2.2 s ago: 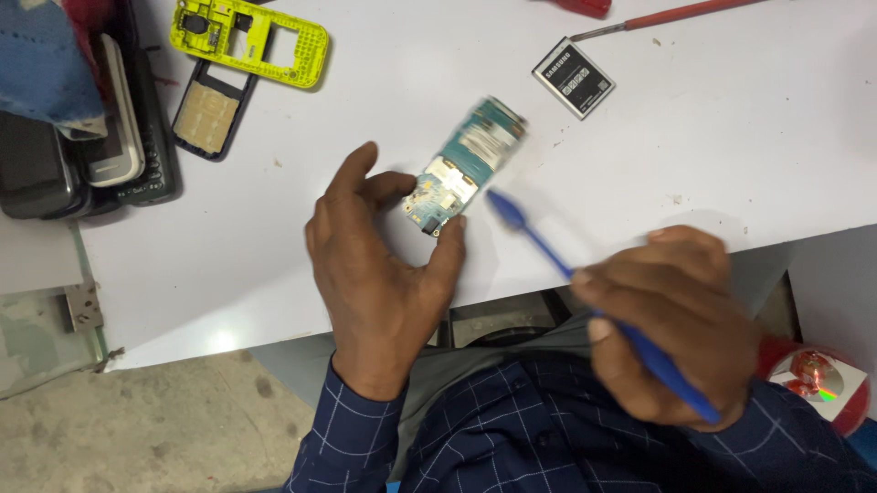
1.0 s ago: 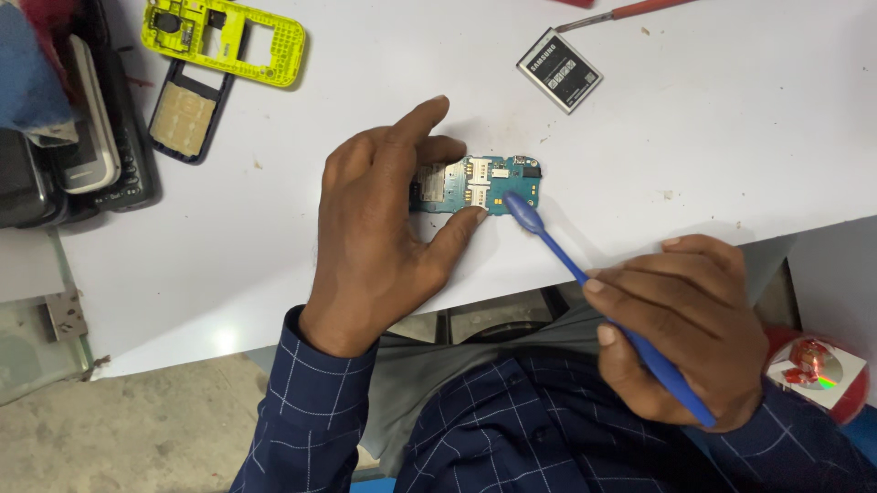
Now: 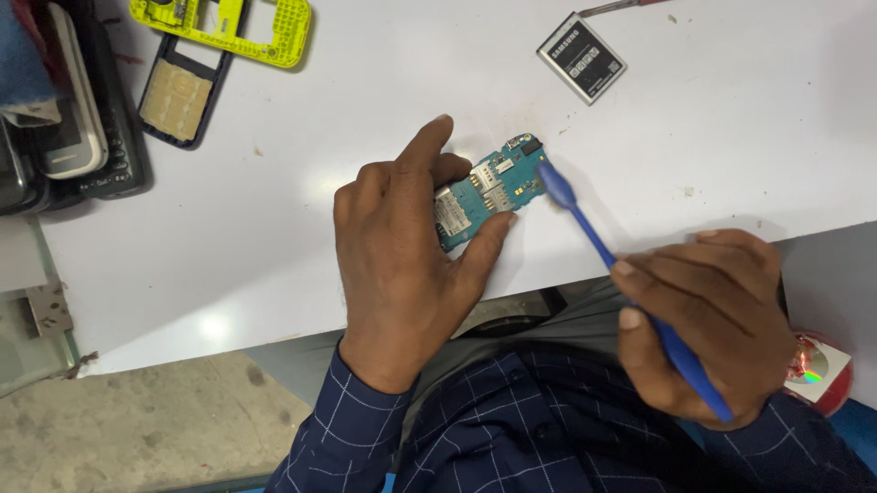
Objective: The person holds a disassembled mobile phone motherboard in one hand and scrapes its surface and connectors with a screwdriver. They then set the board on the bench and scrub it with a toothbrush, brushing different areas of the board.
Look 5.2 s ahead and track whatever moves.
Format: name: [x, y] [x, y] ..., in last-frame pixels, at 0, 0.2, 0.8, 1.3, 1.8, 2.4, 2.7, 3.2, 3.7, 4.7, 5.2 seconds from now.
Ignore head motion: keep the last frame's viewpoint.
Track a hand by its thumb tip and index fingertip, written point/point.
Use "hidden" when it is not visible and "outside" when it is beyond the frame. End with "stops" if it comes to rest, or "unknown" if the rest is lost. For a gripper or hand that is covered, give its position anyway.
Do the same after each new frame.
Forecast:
blue toothbrush: [633, 289] [606, 310] [636, 275] [632, 281] [618, 311] [631, 287] [629, 282] [578, 269] [605, 257] [685, 274] [675, 264]
left hand: [506, 219]/[443, 122] [506, 220]/[443, 123] [507, 220]/[441, 124] [508, 220]/[445, 126] [509, 220]/[443, 124] [509, 221]/[443, 125] [509, 219]/[443, 125] [510, 219]/[442, 124] [506, 218]/[440, 124] [491, 223]/[451, 109] [543, 235]/[405, 123]
right hand: [623, 308]/[613, 279] [609, 322]/[600, 296] [627, 291]/[619, 262] [626, 294]/[619, 264] [619, 321]/[608, 292] [624, 301]/[616, 273] [620, 298]/[609, 269] [578, 290]/[564, 255] [603, 277]/[587, 244] [672, 286]/[666, 257] [670, 275]/[665, 235]

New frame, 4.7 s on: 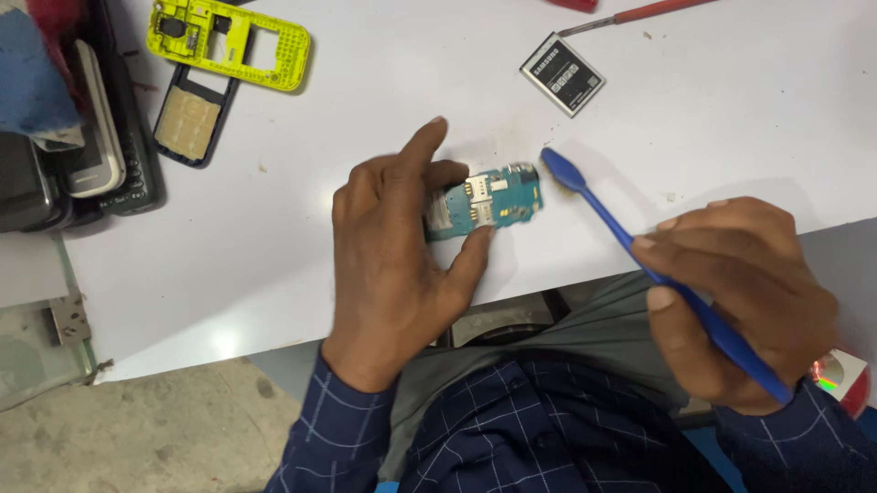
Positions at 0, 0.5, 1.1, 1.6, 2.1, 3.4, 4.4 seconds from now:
teal phone motherboard: [474, 203] [468, 192] [478, 196] [488, 204] [497, 216] [436, 200] [464, 231]
blue toothbrush: [663, 274] [653, 264] [662, 286] [685, 303] [596, 242] [673, 222] [684, 266]
left hand: [478, 230]/[434, 124] [528, 240]/[391, 138] [531, 263]/[401, 135] [528, 270]/[408, 138] [539, 285]/[428, 141] [406, 175]/[403, 114] [481, 261]/[430, 90]
right hand: [651, 286]/[645, 259] [649, 275]/[642, 237] [668, 311]/[648, 277] [683, 317]/[659, 282] [607, 270]/[592, 227] [682, 234]/[662, 210] [693, 285]/[661, 236]

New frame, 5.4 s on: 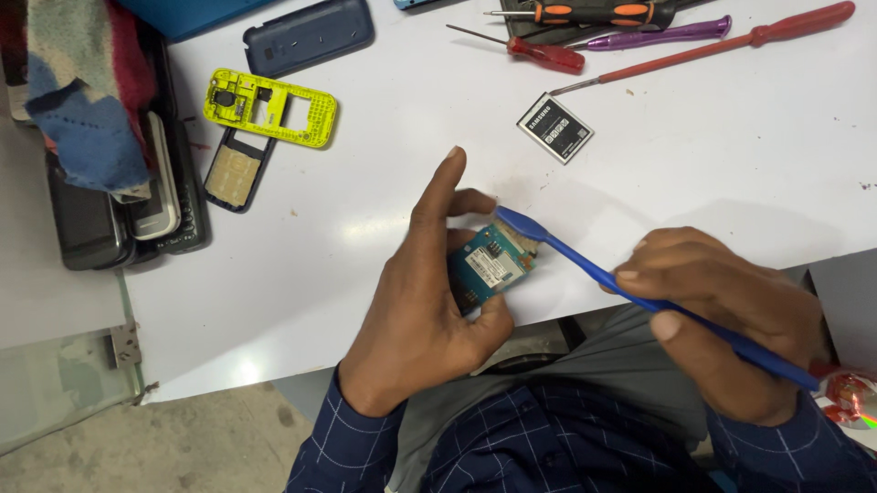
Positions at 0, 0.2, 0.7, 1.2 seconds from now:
teal phone motherboard: [481, 271] [479, 259] [502, 248] [488, 239]
blue toothbrush: [652, 301] [689, 295] [704, 269] [701, 266]
left hand: [488, 304]/[450, 151] [489, 288]/[464, 155] [473, 282]/[554, 173] [535, 290]/[422, 174]
right hand: [659, 317]/[631, 279] [699, 311]/[671, 268] [717, 279]/[689, 248] [715, 277]/[691, 247]

